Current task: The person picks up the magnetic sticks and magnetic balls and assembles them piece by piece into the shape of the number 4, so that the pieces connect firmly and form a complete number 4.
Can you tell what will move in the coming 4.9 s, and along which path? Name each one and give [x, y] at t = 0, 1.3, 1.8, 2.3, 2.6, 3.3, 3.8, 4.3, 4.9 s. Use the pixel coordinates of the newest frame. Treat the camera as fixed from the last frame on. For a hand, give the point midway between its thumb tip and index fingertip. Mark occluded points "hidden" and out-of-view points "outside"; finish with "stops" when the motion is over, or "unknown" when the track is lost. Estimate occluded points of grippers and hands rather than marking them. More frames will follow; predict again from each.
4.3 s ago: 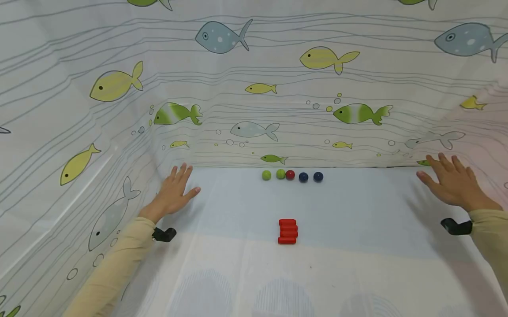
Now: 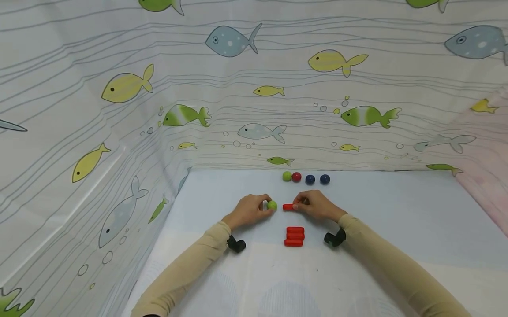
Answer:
green magnetic ball: [287, 176] [287, 176] [287, 176] [287, 176] [286, 176] [284, 184] [291, 194] [298, 204] [295, 206]
right hand: [290, 208] [284, 209] [288, 193] [285, 176] [284, 177] [281, 187] [288, 197] [296, 207] [293, 209]

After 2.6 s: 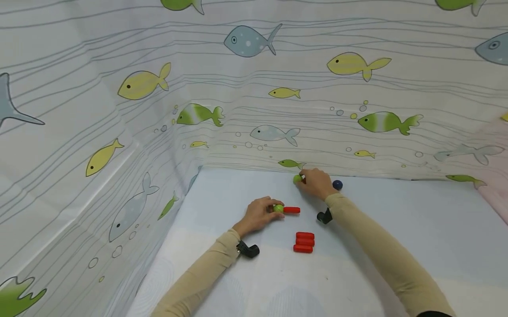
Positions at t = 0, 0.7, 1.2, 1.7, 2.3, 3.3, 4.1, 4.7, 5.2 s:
green magnetic ball: [279, 209] [278, 209] [279, 208] [279, 209] [280, 209] [279, 207] [278, 200] [281, 191] [283, 187]
green magnetic ball: [298, 180] [295, 188] [302, 198] [309, 209] [306, 211] [305, 211] [297, 216] [287, 213] [282, 209]
red magnetic stick: [291, 210] [292, 210] [292, 209] [292, 209] [292, 210] [292, 209] [288, 208] [284, 201] [282, 198]
left hand: [280, 212] [279, 212] [280, 212] [280, 212] [280, 212] [280, 209] [275, 200] [277, 192] [279, 188]
right hand: [295, 180] [292, 190] [299, 201] [307, 212] [304, 214] [303, 214] [300, 221] [306, 233] [306, 236]

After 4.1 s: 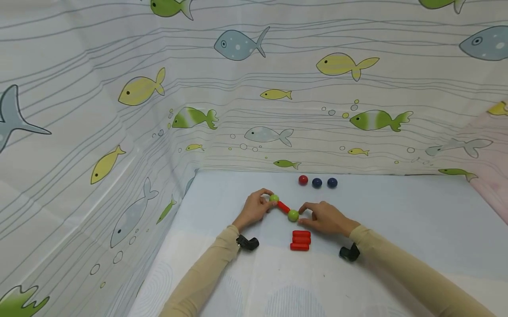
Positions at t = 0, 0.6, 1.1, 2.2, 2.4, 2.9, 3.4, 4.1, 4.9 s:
green magnetic ball: [274, 200] [276, 192] [278, 187] [281, 183] stops
green magnetic ball: [293, 216] [283, 213] [278, 209] [284, 203] [287, 204] [285, 205] stops
red magnetic stick: [283, 208] [279, 201] [278, 198] [283, 193] stops
red magnetic stick: [302, 233] [302, 233] [301, 232] [301, 206] [299, 203] [297, 205] stops
left hand: [271, 200] [272, 192] [274, 188] [271, 187] [273, 190] [279, 199] [279, 198] [283, 207] [283, 209]
right hand: [295, 220] [302, 232] [302, 235] [302, 207] [301, 206] [298, 206] [297, 205] [298, 207] [296, 209]

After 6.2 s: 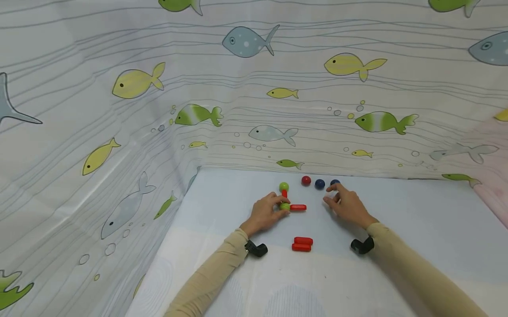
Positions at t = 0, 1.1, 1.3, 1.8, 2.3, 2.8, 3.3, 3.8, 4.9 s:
dark blue magnetic ball: [320, 184] [319, 189] [320, 194] [317, 204] [311, 207] stops
right hand: [322, 197] [316, 193] [316, 198] [313, 208] [307, 212] [306, 212] [310, 211] [303, 235] [303, 236]

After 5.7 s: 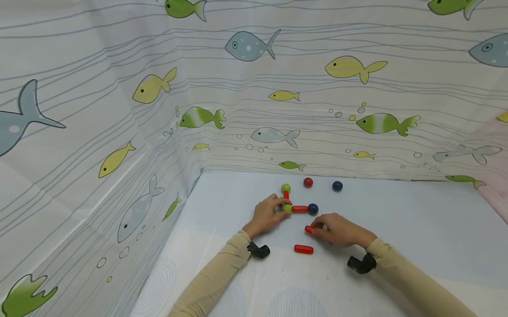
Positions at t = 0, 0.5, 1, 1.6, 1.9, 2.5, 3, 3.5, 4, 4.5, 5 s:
dark blue magnetic ball: [337, 186] [337, 186] [337, 186] [337, 186] [337, 186] [337, 186] [337, 186] [336, 186] [336, 185] [328, 185] [319, 189]
red magnetic stick: [311, 230] [320, 208] [317, 194] [311, 197] stops
left hand: [287, 210] [287, 211] [287, 211] [287, 211] [287, 211] [287, 210] [287, 210] [289, 207] [311, 213] stops
right hand: [307, 234] [316, 211] [314, 196] [309, 198] [309, 199] [310, 201] [314, 199] [340, 185] [336, 186] [327, 186] [319, 188]

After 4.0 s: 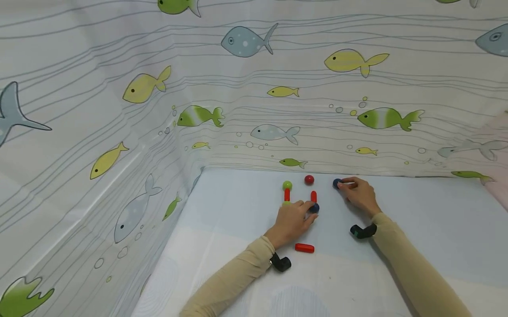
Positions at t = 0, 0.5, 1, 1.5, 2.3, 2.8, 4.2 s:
dark blue magnetic ball: [337, 183] [329, 183] [320, 187] [316, 188] stops
left hand: [312, 211] [315, 208] [313, 209] [313, 210] [313, 210] [312, 208] [282, 208]
right hand: [337, 183] [329, 183] [320, 186] [316, 188] [314, 188] [316, 187] [299, 252]

